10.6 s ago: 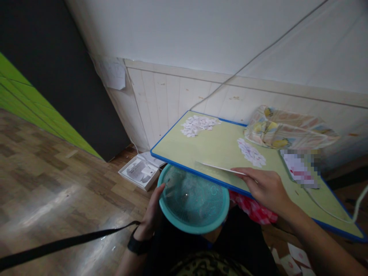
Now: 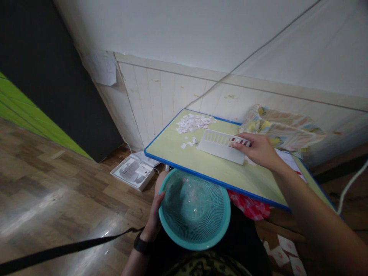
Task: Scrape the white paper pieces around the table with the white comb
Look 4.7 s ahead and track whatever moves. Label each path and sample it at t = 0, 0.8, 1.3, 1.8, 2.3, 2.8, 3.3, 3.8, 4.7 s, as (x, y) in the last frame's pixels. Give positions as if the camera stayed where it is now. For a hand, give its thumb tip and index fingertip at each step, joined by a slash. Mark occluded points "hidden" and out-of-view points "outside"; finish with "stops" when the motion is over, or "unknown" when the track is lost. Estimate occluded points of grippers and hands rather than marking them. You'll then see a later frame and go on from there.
white plastic comb: (223, 146) (241, 144) (254, 149) (248, 144) (217, 141) (226, 140) (232, 141) (249, 147) (239, 145)
right hand: (235, 143)/(231, 141) (249, 140)/(248, 138) (262, 147)/(261, 146) (252, 144)/(251, 141) (225, 139)/(223, 136) (233, 138)/(232, 135) (241, 140)/(240, 138) (257, 148)/(258, 146) (250, 145)/(249, 141)

